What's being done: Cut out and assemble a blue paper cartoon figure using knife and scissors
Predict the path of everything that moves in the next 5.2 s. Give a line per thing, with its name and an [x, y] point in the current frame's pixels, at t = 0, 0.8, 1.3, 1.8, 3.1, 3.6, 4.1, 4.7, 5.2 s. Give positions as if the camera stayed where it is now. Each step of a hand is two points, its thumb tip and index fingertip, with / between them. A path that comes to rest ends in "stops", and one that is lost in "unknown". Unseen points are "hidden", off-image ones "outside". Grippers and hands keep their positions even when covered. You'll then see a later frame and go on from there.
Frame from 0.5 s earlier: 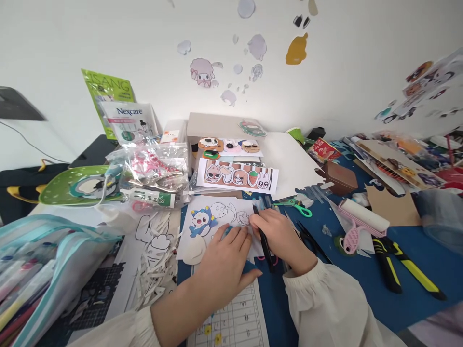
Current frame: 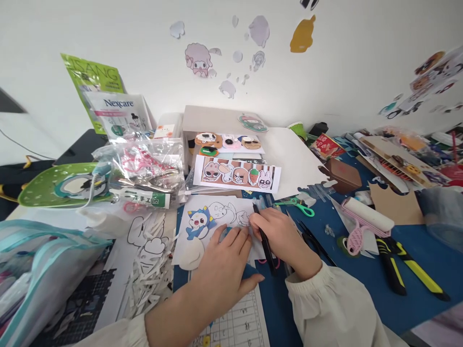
black pen-style craft knife: [265, 242] [267, 242] [265, 244] [267, 234] [267, 226] [267, 227] [269, 225] [273, 221] [292, 240]
small rounded white paper cutout: hidden [248, 215] [248, 215] [247, 214] [247, 210] [247, 208] [248, 206] [251, 203] [242, 218]
left hand: [264, 274]/[253, 237] [268, 278]/[255, 240] [268, 276]/[252, 236] [271, 279]/[252, 237] [274, 278]/[252, 242] [273, 278]/[251, 241] [272, 276]/[251, 240] [270, 279]/[251, 242] [232, 228]/[234, 223]
right hand: [262, 223]/[261, 237] [258, 225]/[259, 236] [251, 220]/[246, 228] [252, 215]/[256, 226] [254, 207]/[260, 212] [255, 205]/[262, 213] [256, 205]/[261, 211] [259, 203]/[266, 209] [254, 214]/[270, 222]

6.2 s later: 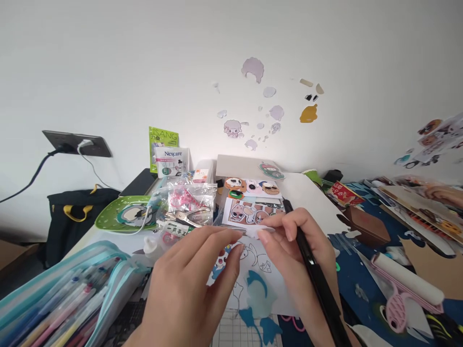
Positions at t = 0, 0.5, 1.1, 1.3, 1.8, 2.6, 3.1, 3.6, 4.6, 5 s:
black pen-style craft knife: [312, 270] [294, 274] [294, 275] [293, 276] [302, 264] [306, 243] [294, 285] [298, 285] [307, 273] [317, 266]
small rounded white paper cutout: [252, 230] [244, 240] [244, 240] [243, 241] [245, 237] [249, 247] [239, 240] [242, 247] [245, 250] [247, 251]
left hand: [232, 247]/[241, 244] [229, 252]/[238, 251] [232, 247]/[239, 249] [231, 246]/[241, 249] [235, 248]/[238, 245] [249, 254]/[244, 257] [235, 255]/[245, 265] [229, 251]/[242, 261] [236, 255]/[245, 269] [236, 261]/[247, 267]
right hand: [262, 231]/[287, 245] [250, 242]/[278, 268] [250, 246]/[280, 276] [248, 247]/[275, 277] [253, 233]/[275, 247] [265, 232]/[268, 232] [251, 257]/[260, 292] [254, 255]/[272, 294] [257, 247]/[294, 271] [257, 245]/[292, 254]

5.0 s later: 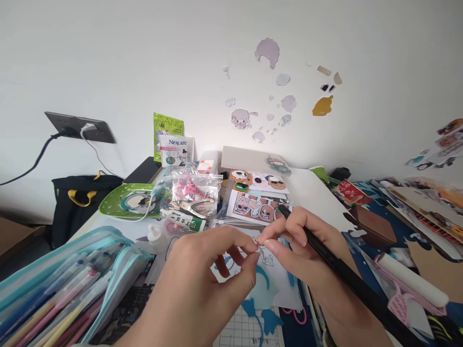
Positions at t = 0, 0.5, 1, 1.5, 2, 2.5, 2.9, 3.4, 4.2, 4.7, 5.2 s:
black pen-style craft knife: [336, 265] [328, 271] [337, 262] [342, 260] [359, 276] [280, 266] [274, 268] [294, 274] [320, 310] [308, 307] [304, 299]
small rounded white paper cutout: [258, 245] [258, 246] [258, 246] [260, 247] [245, 227] [245, 231] [247, 232] [249, 233] [258, 233] stops
tiny pointed white paper cutout with black outline: hidden hidden hidden hidden hidden hidden hidden [266, 246] [274, 252] [273, 250] [271, 255]
left hand: [246, 255]/[259, 262] [247, 253]/[259, 264] [246, 255]/[258, 264] [250, 255]/[261, 267] [248, 236]/[246, 239] [245, 240]/[248, 241] [243, 243]/[249, 243] [242, 243]/[246, 245] [257, 232]/[254, 232] [260, 230]/[255, 234] [259, 233]/[257, 236]
right hand: [268, 239]/[308, 251] [273, 240]/[304, 258] [269, 240]/[300, 243] [272, 239]/[301, 238] [293, 233]/[320, 246] [268, 245]/[278, 251] [267, 245]/[275, 252] [271, 243]/[287, 254] [280, 250]/[301, 273] [280, 249]/[297, 271] [276, 251]/[295, 270]

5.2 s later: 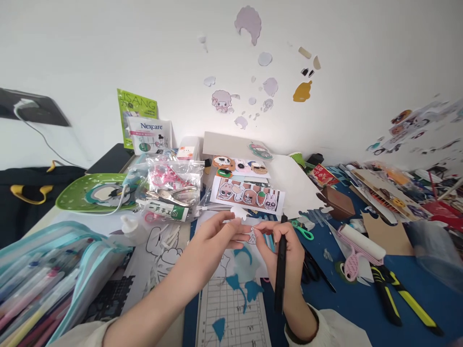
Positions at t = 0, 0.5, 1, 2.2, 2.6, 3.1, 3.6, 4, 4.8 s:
black pen-style craft knife: [281, 268] [258, 242] [250, 241] hidden [299, 293] [281, 303] [302, 287] [307, 275] [279, 262]
small rounded white paper cutout: [239, 213] [230, 203] [231, 203] [250, 224] [256, 243] [254, 250] [254, 239] [270, 237] [264, 250]
tiny pointed white paper cutout with black outline: [252, 234] [248, 225] hidden hidden hidden hidden hidden hidden hidden
left hand: [241, 214]/[239, 218] [232, 205]/[233, 209] [229, 206]/[232, 210] [249, 226]/[246, 234] [261, 242]/[256, 254] [259, 233]/[253, 260] [248, 233]/[244, 261] [252, 254]/[248, 237] [258, 303]/[259, 274]
right hand: [257, 230]/[273, 245] [251, 226]/[258, 229] [249, 224]/[251, 229] unknown

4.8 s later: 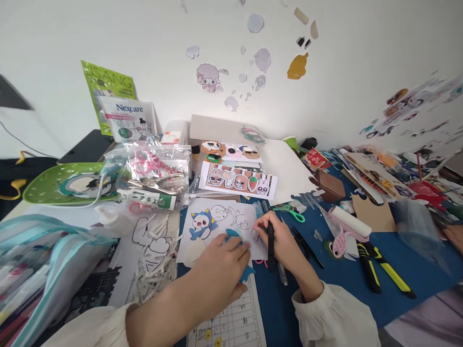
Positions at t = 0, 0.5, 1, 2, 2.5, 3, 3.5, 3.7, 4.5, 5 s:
black pen-style craft knife: [271, 245] [270, 252] [267, 253] [279, 280] [276, 266] [265, 244] [261, 246] [251, 239] stops
left hand: [249, 284]/[251, 257] [256, 286]/[255, 264] [264, 287]/[255, 253] [261, 289]/[255, 254] [262, 289]/[255, 254] [259, 278]/[251, 243] [253, 270]/[244, 240] [251, 268]/[242, 239] [258, 271]/[244, 238] unknown
right hand: [258, 225]/[267, 230] [259, 234]/[265, 238] [260, 235]/[261, 238] [260, 250]/[266, 265] [262, 242]/[259, 249] [252, 225]/[251, 233] [249, 225]/[249, 231] [248, 223]/[247, 229] [251, 227]/[250, 234] [251, 227]/[249, 235]

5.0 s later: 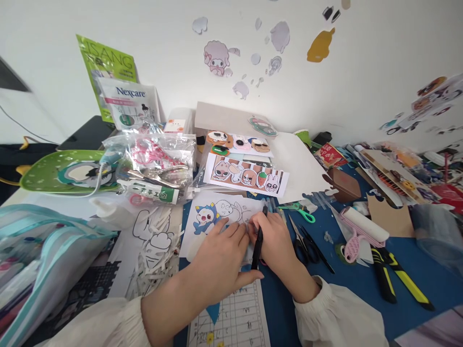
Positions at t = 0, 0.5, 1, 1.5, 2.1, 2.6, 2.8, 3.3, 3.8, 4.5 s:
black pen-style craft knife: [258, 242] [265, 241] [269, 240] [269, 239] [259, 249] [274, 241] [283, 239] [293, 281] [275, 248] [272, 252]
tiny pointed white paper cutout with black outline: hidden hidden hidden hidden hidden [258, 217] [261, 214] [258, 234] [243, 214] [242, 212]
right hand: [258, 226]/[256, 235] [256, 222]/[263, 229] [257, 221]/[265, 226] [256, 220]/[265, 225] [255, 223]/[257, 235] [261, 215]/[272, 226] [266, 213]/[277, 226] [261, 244]/[269, 272] [265, 222]/[269, 238] [260, 225]/[266, 242]

